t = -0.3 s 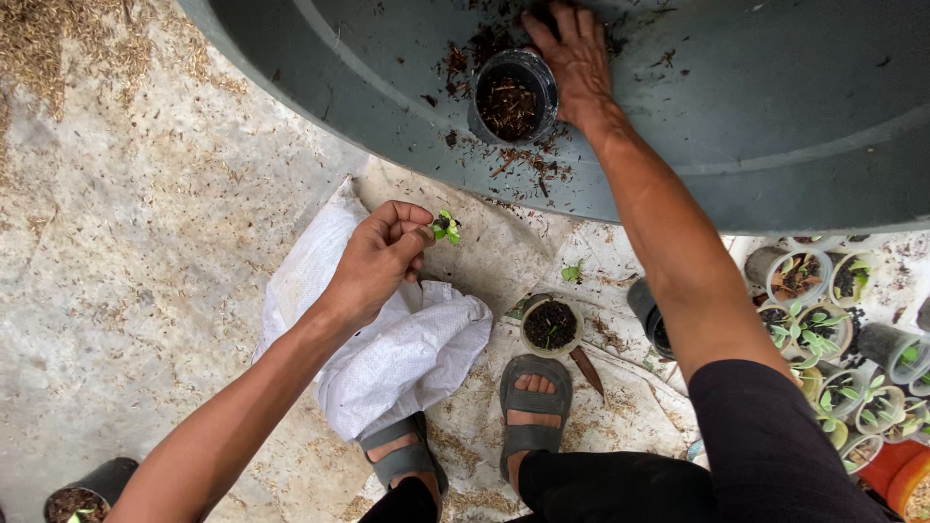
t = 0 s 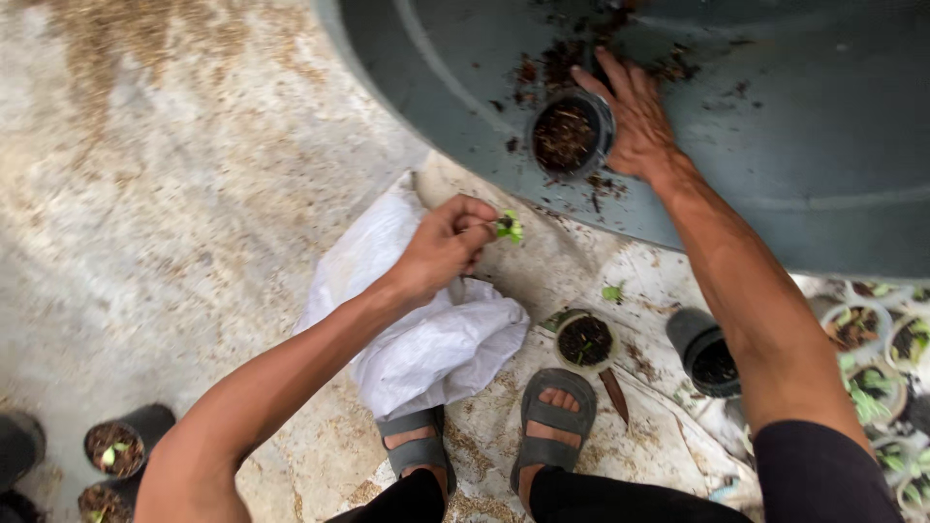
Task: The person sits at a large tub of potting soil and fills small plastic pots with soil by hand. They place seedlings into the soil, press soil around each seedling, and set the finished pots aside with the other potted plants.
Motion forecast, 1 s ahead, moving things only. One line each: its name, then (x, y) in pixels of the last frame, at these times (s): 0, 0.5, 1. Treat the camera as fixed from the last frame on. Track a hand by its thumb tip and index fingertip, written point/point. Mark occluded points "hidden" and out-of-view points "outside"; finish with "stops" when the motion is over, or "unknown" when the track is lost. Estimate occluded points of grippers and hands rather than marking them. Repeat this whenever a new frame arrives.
right hand: (584, 148)/(573, 69) (613, 80)/(626, 60) (570, 138)/(590, 93)

